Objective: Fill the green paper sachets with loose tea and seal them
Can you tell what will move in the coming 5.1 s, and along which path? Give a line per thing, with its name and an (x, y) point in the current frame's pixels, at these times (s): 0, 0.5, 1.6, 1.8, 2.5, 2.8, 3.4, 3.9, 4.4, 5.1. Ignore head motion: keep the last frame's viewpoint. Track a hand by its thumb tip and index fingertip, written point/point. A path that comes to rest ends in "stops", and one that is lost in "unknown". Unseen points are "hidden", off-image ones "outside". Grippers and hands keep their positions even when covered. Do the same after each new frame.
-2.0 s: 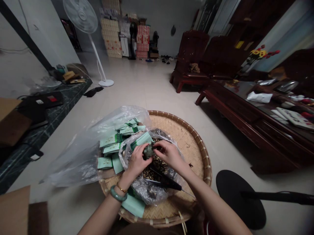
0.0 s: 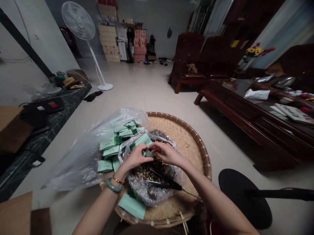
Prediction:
green paper sachet: (148, 154) (150, 153) (147, 155) (150, 150) (156, 152) (155, 150) (151, 154) (152, 157) stops
left hand: (153, 158)/(152, 152) (153, 156)/(153, 150) (147, 158)/(147, 145) (146, 160)/(146, 148) (152, 158)/(145, 164) (153, 157)/(148, 162) (154, 156)/(155, 152) (152, 149)/(150, 150) (154, 151)/(152, 146) (153, 149)/(150, 150)
right hand: (157, 153)/(149, 149) (152, 146)/(151, 147) (153, 155)/(152, 156) (156, 148)/(158, 153) (159, 143)/(161, 152) (158, 146)/(160, 139) (157, 155)/(155, 153) (156, 151)/(157, 150) stops

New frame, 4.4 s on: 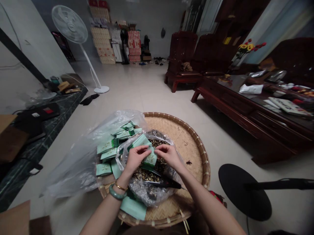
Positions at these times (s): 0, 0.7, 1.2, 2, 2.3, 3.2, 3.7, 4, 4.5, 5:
green paper sachet: (150, 159) (150, 159) (150, 162) (150, 164) (149, 158) (140, 153) (150, 162) (157, 168) (157, 171) (157, 171)
black handheld heat sealer: (165, 181) (165, 181) (165, 181) (165, 181) (165, 181) (159, 179) (175, 150) (169, 151) stops
left hand: (151, 151)/(149, 146) (150, 149)/(147, 150) (151, 151)/(150, 147) (157, 161)/(156, 159) (155, 160)/(153, 158) (146, 154)/(145, 150) (156, 167)/(155, 162) (163, 167)/(162, 165) (162, 165)/(161, 163) (161, 164)/(160, 163)
right hand: (154, 151)/(155, 151) (154, 150)/(154, 149) (153, 149)/(154, 151) (152, 148)/(151, 149) (154, 156)/(153, 149) (162, 187)/(157, 170) (170, 161)/(171, 149) (163, 162)/(166, 150) (164, 163)/(168, 152) (166, 163)/(169, 150)

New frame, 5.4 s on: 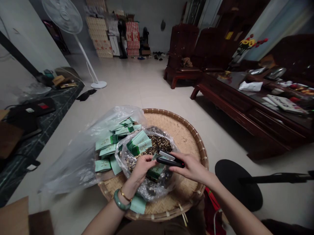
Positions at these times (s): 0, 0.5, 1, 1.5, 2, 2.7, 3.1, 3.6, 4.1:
green paper sachet: (156, 170) (157, 171) (156, 168) (155, 166) (157, 169) (157, 170) (150, 161) (154, 165) (150, 175)
black handheld heat sealer: (170, 161) (169, 160) (174, 158) (177, 154) (169, 157) (166, 157) (171, 156) (166, 174) (166, 174)
left hand: (161, 163)/(159, 161) (163, 164)/(159, 167) (160, 157)/(158, 165) (156, 156)/(156, 162) (158, 157)/(154, 168) (158, 158)/(154, 168) (150, 152)/(151, 157) (155, 158)/(156, 156) (152, 152)/(156, 156)
right hand: (169, 170)/(166, 155) (168, 166)/(164, 160) (171, 167)/(168, 154) (172, 161)/(171, 151) (168, 161)/(166, 156) (164, 164)/(164, 161) (168, 163)/(169, 155) (158, 158)/(159, 158) (158, 159)/(158, 157)

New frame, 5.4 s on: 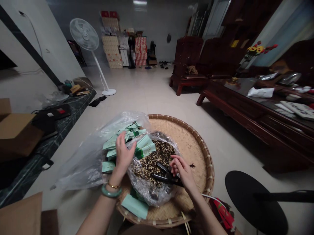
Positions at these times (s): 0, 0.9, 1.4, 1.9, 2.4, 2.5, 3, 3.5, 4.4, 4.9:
green paper sachet: hidden (144, 153) (153, 158) (156, 161) (157, 162) (157, 162) (156, 158) (153, 156) (152, 165) (148, 162)
left hand: (136, 141)/(130, 132) (141, 151)/(143, 151) (148, 156)/(147, 156) (153, 161)/(151, 161) (153, 162)/(152, 163) (153, 162)/(152, 162) (149, 159)/(149, 160) (145, 153)/(146, 156) (151, 169)/(155, 157) (151, 165)/(148, 155)
right hand: (174, 158)/(170, 157) (168, 163)/(165, 163) (162, 152)/(158, 142) (163, 154)/(159, 146) (164, 153)/(161, 149) (164, 153)/(161, 150) (163, 157)/(160, 158) (159, 161)/(158, 158) unknown

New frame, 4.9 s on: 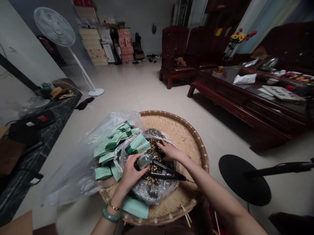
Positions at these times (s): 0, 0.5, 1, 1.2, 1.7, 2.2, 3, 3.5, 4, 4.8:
green paper sachet: (143, 163) (142, 161) (140, 160) (141, 160) (140, 158) (138, 158) (141, 157) (142, 156) (143, 158) (142, 159)
handful of loose tea: hidden hidden hidden hidden hidden hidden (155, 149) (157, 150) (152, 148) (147, 154)
left hand: (147, 165)/(143, 155) (145, 164)/(142, 154) (144, 163)/(139, 153) (144, 163)/(139, 153) (144, 161)/(139, 153) (142, 160)/(137, 152) (146, 160)/(138, 151) (148, 160)/(140, 150) (149, 161)/(142, 151) (148, 162)/(143, 152)
right hand: (165, 160)/(156, 143) (160, 163)/(150, 151) (155, 148)/(150, 136) (156, 157)/(148, 144) (159, 163)/(151, 148) (154, 149)/(150, 139) (153, 154)/(151, 146) (157, 148)/(157, 144) (154, 154)/(147, 146) (151, 154)/(143, 155)

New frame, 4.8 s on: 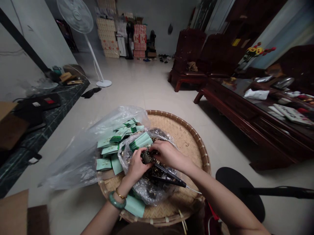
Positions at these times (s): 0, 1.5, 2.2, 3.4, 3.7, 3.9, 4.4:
left hand: (151, 161)/(147, 150) (151, 161)/(147, 151) (150, 164)/(150, 149) (153, 163)/(150, 158) (149, 163)/(149, 155) (148, 161)/(148, 156) (146, 156)/(145, 157)
right hand: (157, 154)/(149, 154) (153, 155)/(147, 153) (152, 159)/(146, 155) (153, 162)/(149, 156) (153, 161)/(148, 156) (154, 162)/(150, 158) (151, 159)/(150, 157)

